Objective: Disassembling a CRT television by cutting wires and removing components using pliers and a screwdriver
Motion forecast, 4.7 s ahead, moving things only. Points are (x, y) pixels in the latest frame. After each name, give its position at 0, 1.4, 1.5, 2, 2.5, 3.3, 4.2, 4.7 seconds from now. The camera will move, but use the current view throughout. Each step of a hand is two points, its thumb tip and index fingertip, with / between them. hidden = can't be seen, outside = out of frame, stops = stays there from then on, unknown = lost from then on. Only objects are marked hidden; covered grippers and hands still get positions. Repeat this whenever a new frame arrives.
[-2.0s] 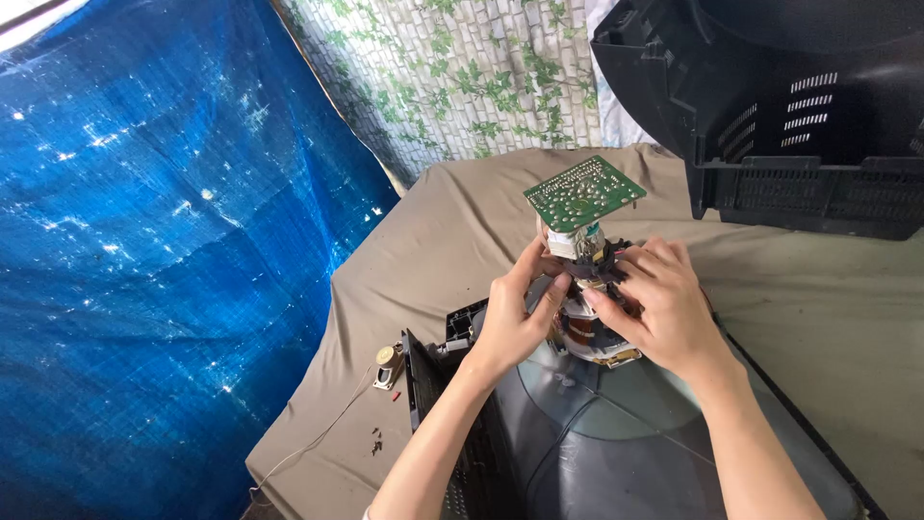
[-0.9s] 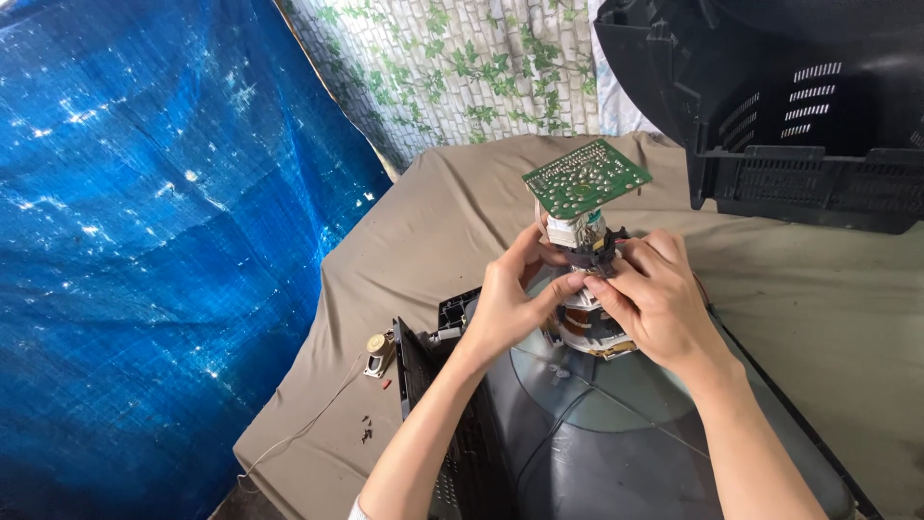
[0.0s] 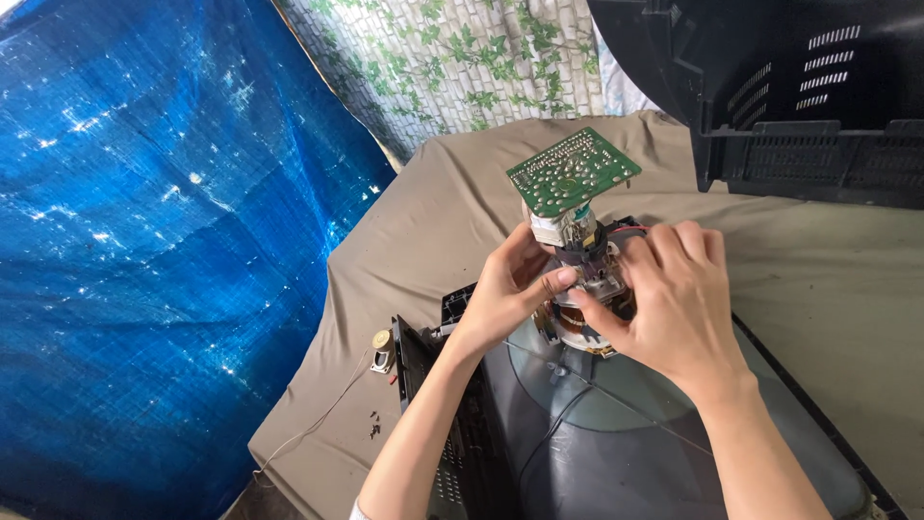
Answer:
red and black pliers: hidden outside outside hidden hidden (578, 391) (623, 382) (629, 369)
right hand: (568, 295)/(634, 286) outside outside unknown

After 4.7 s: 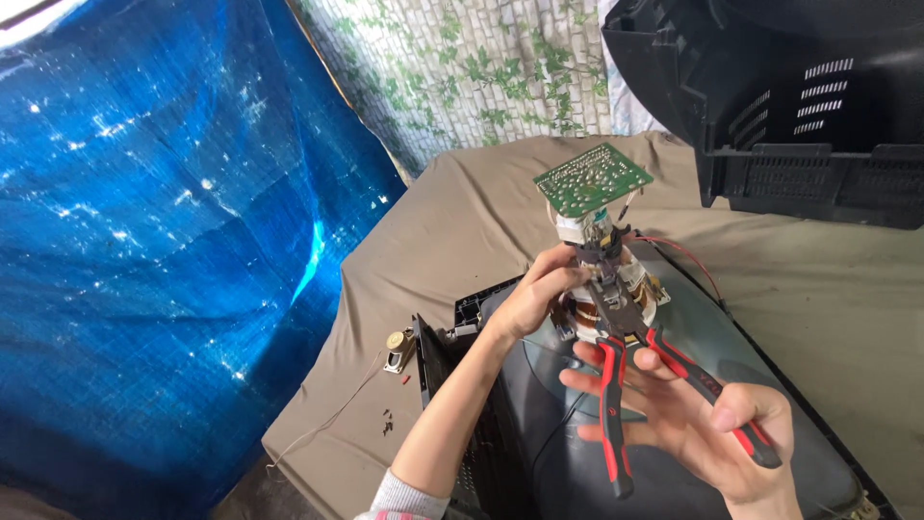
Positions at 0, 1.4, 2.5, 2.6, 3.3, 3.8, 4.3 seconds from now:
right hand: (723, 429)/(645, 375) (739, 426)/(650, 370) (738, 428)/(657, 366) (735, 425)/(659, 366) (717, 435)/(681, 390) (705, 442)/(680, 395) (696, 442)/(666, 406)

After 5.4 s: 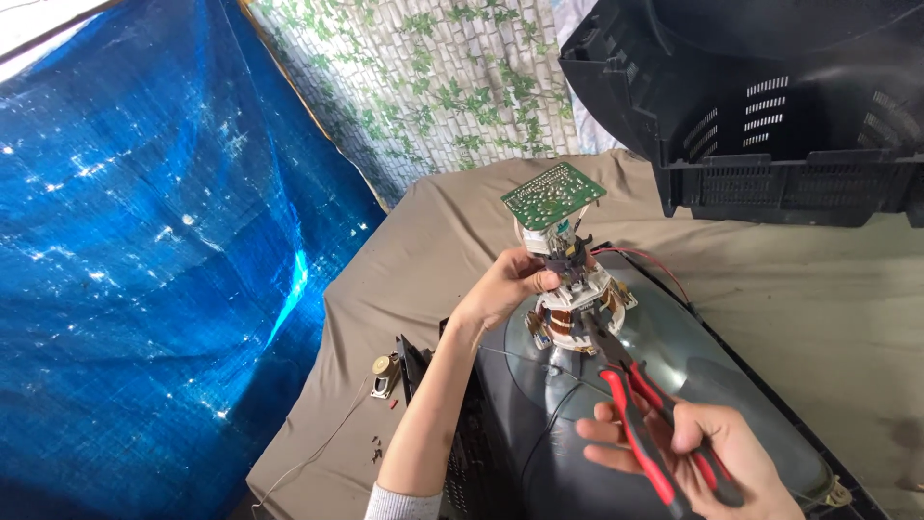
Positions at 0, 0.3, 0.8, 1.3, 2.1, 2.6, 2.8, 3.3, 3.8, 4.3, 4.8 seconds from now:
red and black pliers: (624, 373) (640, 366) (604, 335) (597, 328) (602, 327) (607, 326) (606, 329) (602, 333) (605, 338) (621, 353) (636, 370)
left hand: (559, 281)/(570, 265) (557, 278)/(583, 249) (563, 278)/(583, 256) (561, 274)/(585, 257) (562, 275)/(579, 260) (567, 273)/(590, 255) (567, 273)/(590, 251) (571, 271)/(590, 248) (569, 277)/(584, 251) (564, 286)/(566, 272) (559, 276)/(567, 260)
right hand: (679, 454)/(609, 400) (690, 473)/(615, 387) (677, 419)/(587, 366) (662, 409)/(577, 348) (666, 399)/(582, 345) (655, 396)/(578, 355) (650, 398)/(575, 358) (642, 406)/(577, 369) (639, 411)/(592, 379) (623, 406)/(614, 391) (629, 421)/(630, 405)

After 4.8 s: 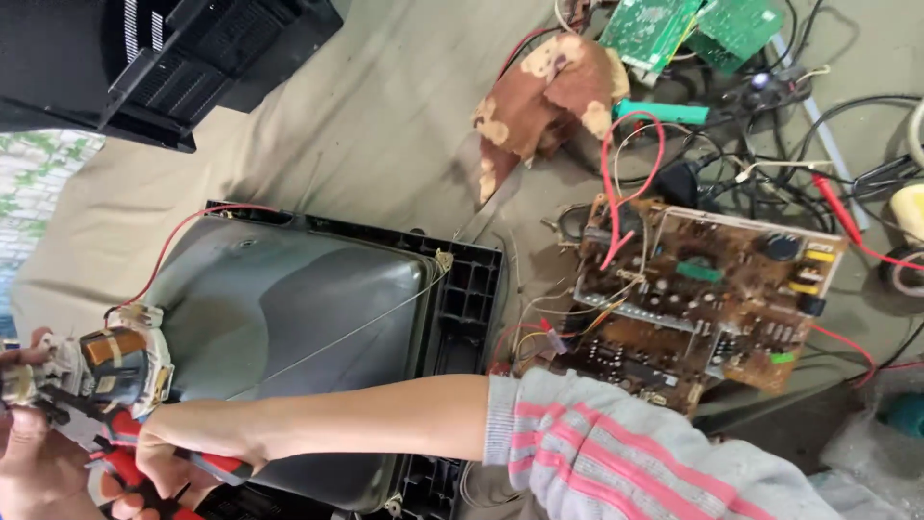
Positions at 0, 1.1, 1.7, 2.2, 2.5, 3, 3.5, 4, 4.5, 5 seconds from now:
red and black pliers: (115, 448) outside outside outside outside (209, 510) (203, 497) outside outside outside
left hand: (26, 392)/(31, 359) outside outside outside outside outside outside outside outside outside
right hand: (161, 487)/(142, 479) outside outside outside outside outside (229, 491)/(215, 516) outside outside outside

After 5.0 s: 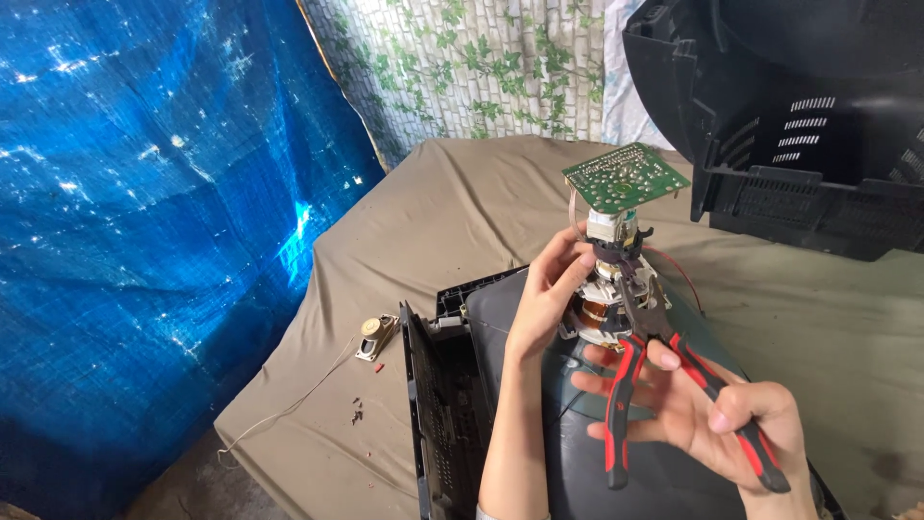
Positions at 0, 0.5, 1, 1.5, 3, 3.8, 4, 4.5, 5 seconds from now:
red and black pliers: (654, 339) (665, 343) (664, 339) (658, 336) (644, 342) (649, 354) (646, 354) (651, 356) (680, 364)
left hand: (591, 255)/(596, 224) (606, 261)/(594, 213) (604, 259)/(599, 216) (604, 267)/(598, 219) (603, 270)/(595, 223) (603, 266)/(602, 240) (601, 266)/(600, 233) (606, 270)/(600, 227) (608, 270)/(610, 227)
right hand: (721, 434)/(674, 384) (732, 439)/(677, 383) (729, 426)/(682, 378) (714, 419)/(673, 369) (678, 398)/(598, 356) (684, 427)/(620, 375) (683, 427)/(620, 377) (692, 425)/(609, 372) (739, 443)/(608, 365)

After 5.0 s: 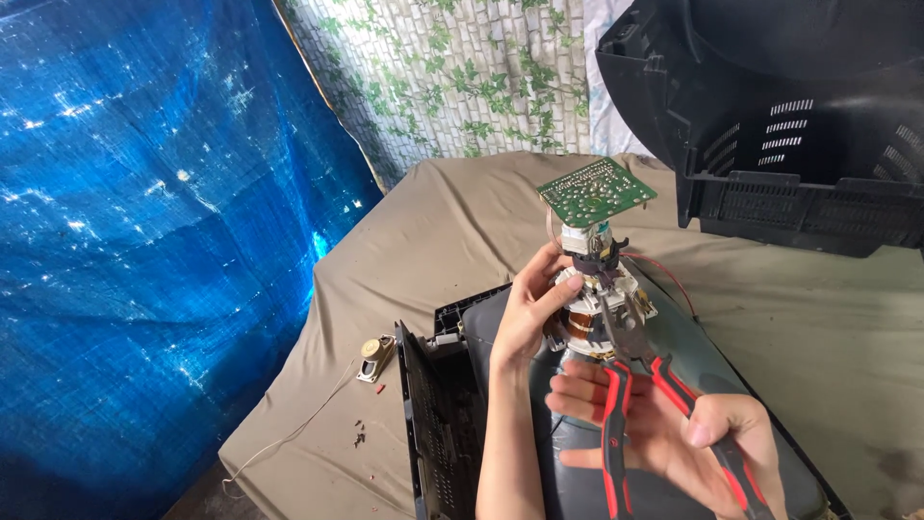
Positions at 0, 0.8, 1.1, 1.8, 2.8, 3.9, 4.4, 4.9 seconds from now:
red and black pliers: (638, 365) (616, 370) (616, 362) (648, 358) (656, 357) (638, 365) (650, 366) (678, 398)
left hand: (580, 278)/(582, 237) (578, 279)/(574, 233) (580, 279)/(582, 239) (590, 277)/(592, 240) (605, 275)/(607, 248) (596, 273)/(604, 263) (592, 280)/(599, 260) (598, 296)/(594, 261)
right hand: (694, 439)/(573, 370) (660, 436)/(582, 380) (650, 433)/(579, 377) (693, 426)/(591, 356) (675, 420)/(597, 370) (648, 429)/(593, 381) (687, 441)/(595, 361) (678, 459)/(622, 407)

